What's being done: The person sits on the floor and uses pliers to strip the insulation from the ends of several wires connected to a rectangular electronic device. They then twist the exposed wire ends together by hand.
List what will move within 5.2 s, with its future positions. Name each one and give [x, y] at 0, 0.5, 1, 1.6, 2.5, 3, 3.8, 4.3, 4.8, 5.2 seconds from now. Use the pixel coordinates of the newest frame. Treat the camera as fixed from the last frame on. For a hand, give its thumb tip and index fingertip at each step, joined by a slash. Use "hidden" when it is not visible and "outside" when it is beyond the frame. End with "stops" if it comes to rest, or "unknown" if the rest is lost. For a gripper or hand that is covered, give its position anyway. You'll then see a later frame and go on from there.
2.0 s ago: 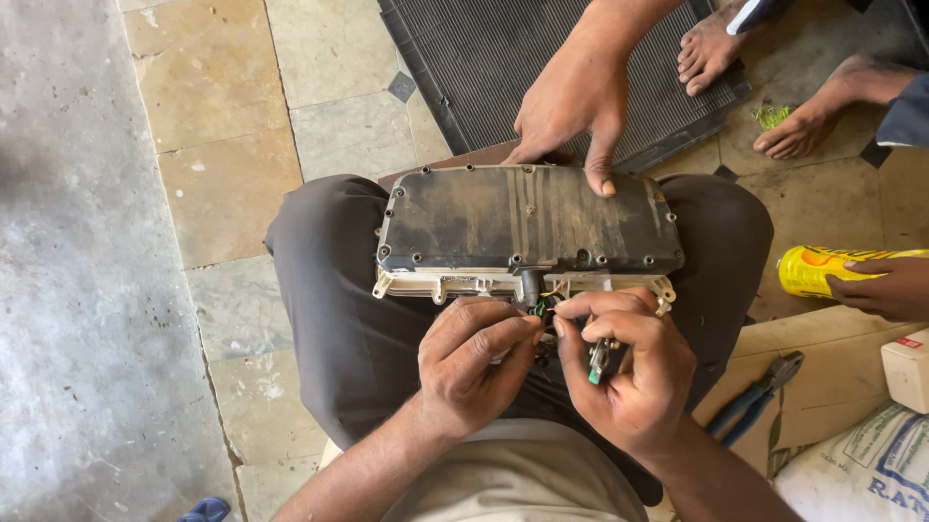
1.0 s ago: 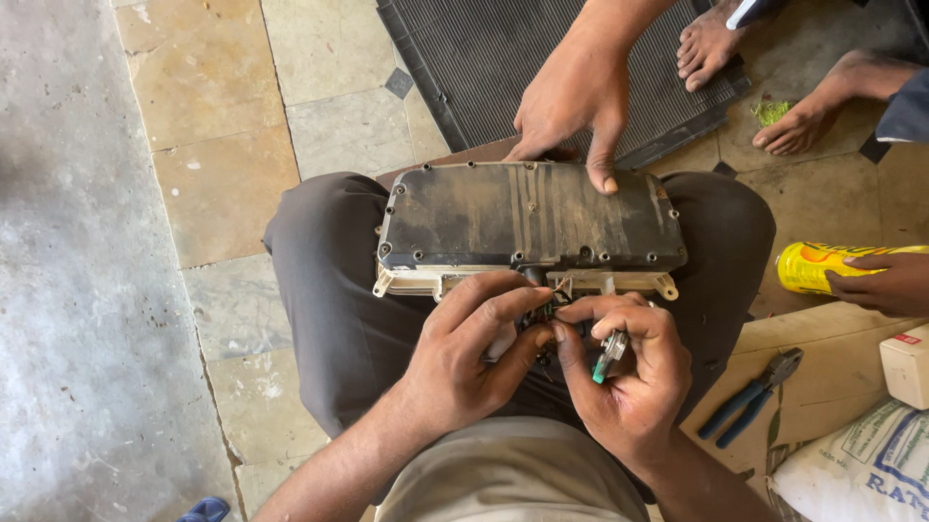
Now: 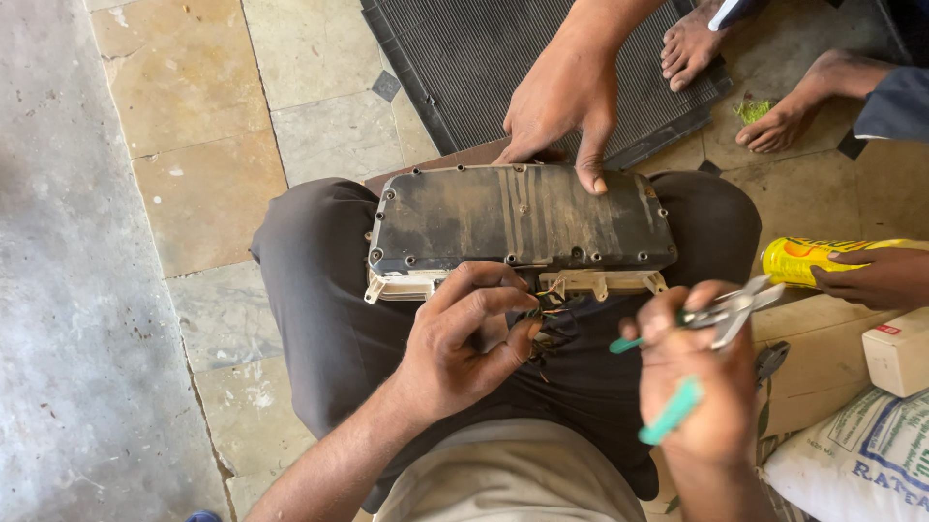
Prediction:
green-handled wire stripper pliers: [694, 334] [593, 372] [579, 361] [571, 362] [583, 356] [741, 428] [688, 369] [581, 359] [577, 357] [709, 374]
bundle of coloured device wires: [547, 319] [546, 331] [542, 334] [539, 338] [552, 320] [540, 308] [552, 330] [549, 333] [546, 326] [540, 312]
left hand: [533, 330]/[528, 303] [534, 334]/[531, 318] [534, 334]/[530, 317] [534, 335]/[532, 315] [559, 345]/[546, 309] [560, 349]/[533, 315] [543, 338]/[546, 308] [545, 343]/[549, 307] [546, 336]/[546, 303] [554, 327]/[535, 307]
right hand: [671, 339]/[692, 301] [575, 377]/[602, 320] [560, 367]/[583, 313] [559, 365]/[572, 310] [572, 368]/[587, 314] [640, 382]/[698, 355] [664, 362]/[708, 329] [566, 354]/[577, 307] [570, 353]/[578, 305] [658, 348]/[716, 316]

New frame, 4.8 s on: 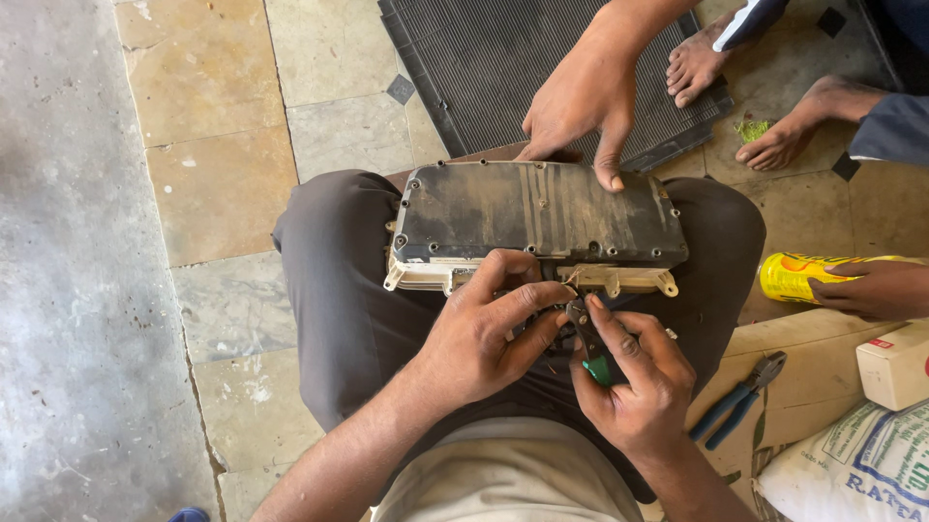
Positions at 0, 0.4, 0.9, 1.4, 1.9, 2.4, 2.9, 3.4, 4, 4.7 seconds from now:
green-handled wire stripper pliers: [592, 345] [722, 363] [745, 406] [695, 457] stops
left hand: [562, 324]/[564, 290] [570, 315]/[554, 294] [554, 317]/[546, 295] [540, 302]/[537, 290] [543, 317]/[538, 295] [547, 323]/[538, 302] [549, 317]/[544, 297] stops
right hand: [581, 345]/[594, 296] [670, 340]/[728, 310] [714, 401]/[768, 407] [571, 304]/[576, 279] [564, 303]/[568, 285] [571, 316]/[573, 295] [577, 304]/[568, 311] [575, 311]/[568, 285] [599, 295]/[592, 266] [583, 303]/[588, 286]

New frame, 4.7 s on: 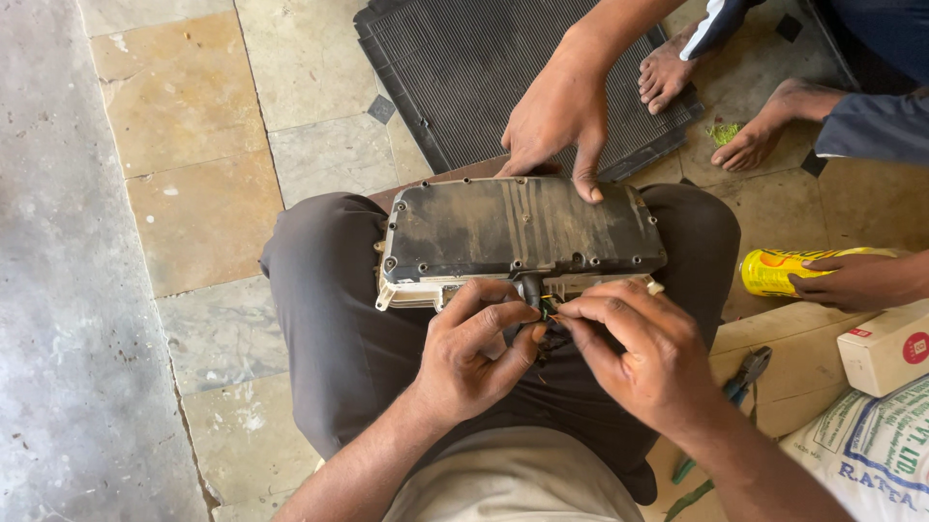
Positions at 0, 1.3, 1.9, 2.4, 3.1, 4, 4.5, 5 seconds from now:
green-handled wire stripper pliers: [685, 464] [685, 464] [685, 464] [685, 464] [685, 464] [685, 464] [718, 474] [706, 375]
bundle of coloured device wires: [549, 319] [547, 317] [548, 320] [545, 324] [543, 324] [526, 332] stops
left hand: [538, 332]/[531, 313] [546, 328]/[536, 301] [538, 343]/[537, 309] [526, 333]/[528, 299] [531, 335]/[531, 303] [502, 317]/[493, 295] [456, 376]/[458, 361] [495, 373]/[492, 373]
right hand: [570, 320]/[573, 303] [567, 321]/[561, 309] [567, 320]/[569, 315] [572, 330]/[582, 305] [563, 326]/[568, 309] [803, 412]/[784, 419] [715, 449]/[740, 445] [711, 336]/[707, 329]

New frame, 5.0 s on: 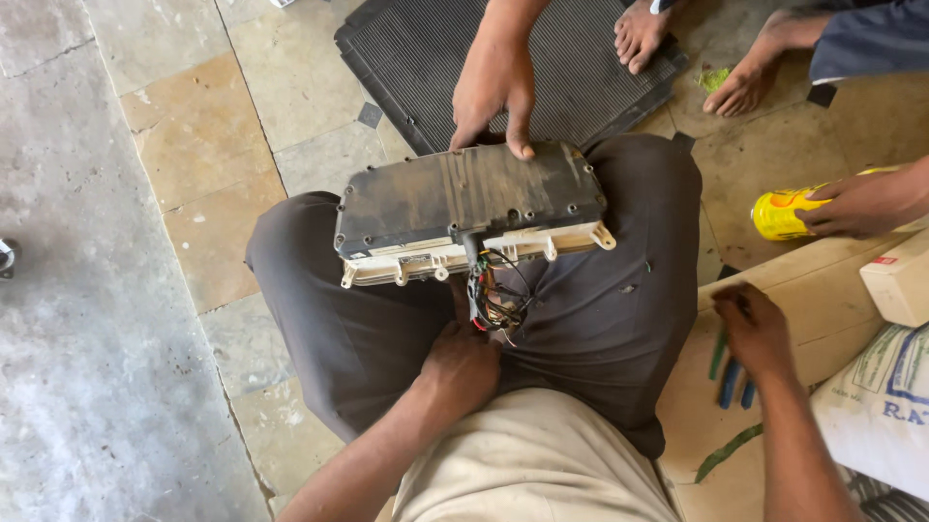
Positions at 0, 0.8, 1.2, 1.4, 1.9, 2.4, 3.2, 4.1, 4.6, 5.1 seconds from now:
green-handled wire stripper pliers: [721, 345] [719, 308] [721, 315] [766, 294] [632, 308] [563, 411] [506, 371] [519, 380] [537, 389] [653, 329]
short piece of thin wire: hidden hidden hidden hidden [378, 417] [422, 322] [452, 345] [461, 359] [462, 373] [472, 362]
left hand: [491, 356]/[489, 357] [506, 296]/[506, 298] [509, 297]/[513, 294] [513, 332]/[521, 327] [393, 464]/[401, 441] [415, 332]/[440, 324] [447, 357]/[458, 351] [458, 366]/[471, 360] [486, 386]/[458, 375] [491, 372]/[453, 368]
right hand: [725, 305]/[721, 298] [701, 296]/[705, 297] [742, 278]/[729, 270] [784, 272]/[777, 259] [670, 276]/[628, 277] [566, 413]/[537, 350] [499, 381]/[485, 320] [512, 399]/[490, 339] [535, 423]/[507, 370] [615, 367]/[638, 299]

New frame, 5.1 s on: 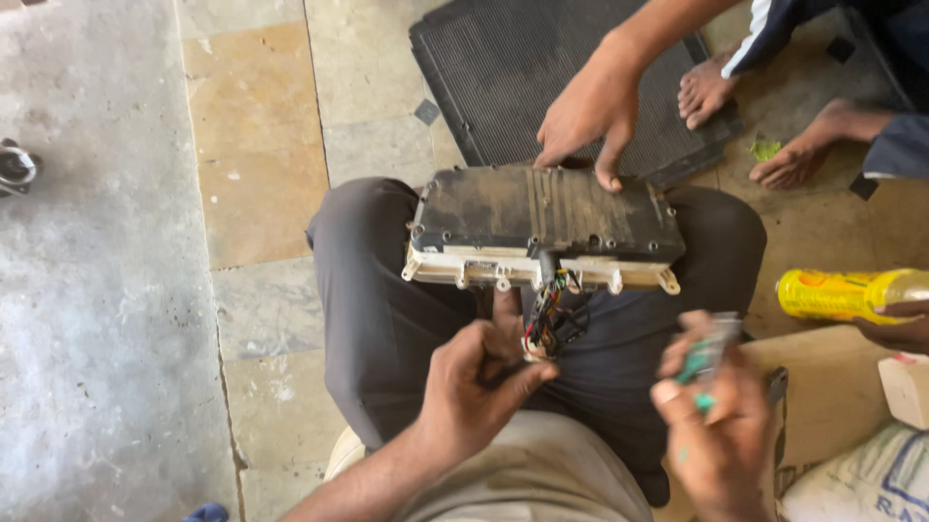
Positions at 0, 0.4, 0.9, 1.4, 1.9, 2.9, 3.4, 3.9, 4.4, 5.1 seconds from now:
green-handled wire stripper pliers: [707, 362] [761, 406] [729, 434] stops
bundle of coloured device wires: [549, 316] [549, 316] [549, 316] [556, 291] [556, 304] [565, 289] [565, 291] [569, 300] [566, 303] [565, 307]
short piece of thin wire: [531, 364] [529, 334] [542, 289] [531, 314] [541, 319] hidden hidden [555, 297] [559, 306] [559, 309]
left hand: [549, 377]/[511, 367] [529, 350]/[526, 338] [548, 294]/[537, 287] [550, 306]/[539, 294] [543, 337]/[528, 293] [563, 300]/[556, 279] [562, 301]/[546, 293] [553, 306]/[542, 286] [553, 316]/[542, 300] [552, 318]/[541, 298]
right hand: [662, 393]/[694, 331] [735, 406]/[781, 413] [590, 307]/[613, 276] [570, 294]/[576, 283] [604, 286]/[598, 266] [574, 296]/[571, 266] [579, 295]/[579, 274] [603, 299]/[603, 277] [573, 311]/[579, 307] [603, 295]/[576, 316]

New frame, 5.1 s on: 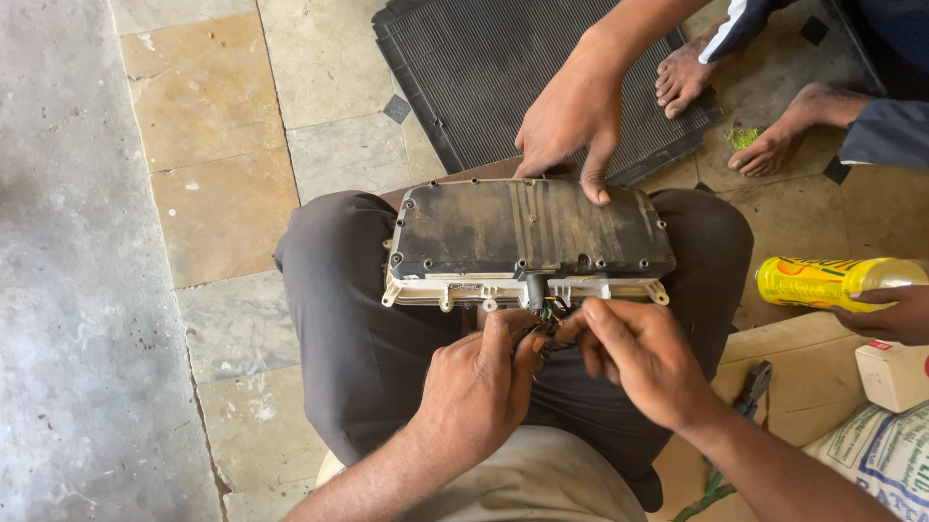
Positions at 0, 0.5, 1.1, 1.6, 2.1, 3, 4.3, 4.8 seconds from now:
short piece of thin wire: [543, 331] [542, 327] [539, 324] [536, 321] [541, 329] [540, 326] [556, 306] [573, 299]
left hand: [536, 344]/[524, 324] [537, 344]/[525, 323] [536, 340]/[526, 319] [536, 342]/[524, 313] [541, 352]/[531, 319] [533, 351]/[534, 307] [546, 321]/[550, 292] [552, 302]/[521, 265]
right hand: [587, 312]/[560, 333] [562, 315]/[549, 321] [576, 301]/[558, 310] [572, 318]/[575, 297] [561, 308]/[572, 293] [571, 310]/[567, 307] [572, 321]/[565, 303] [574, 315]/[575, 274]

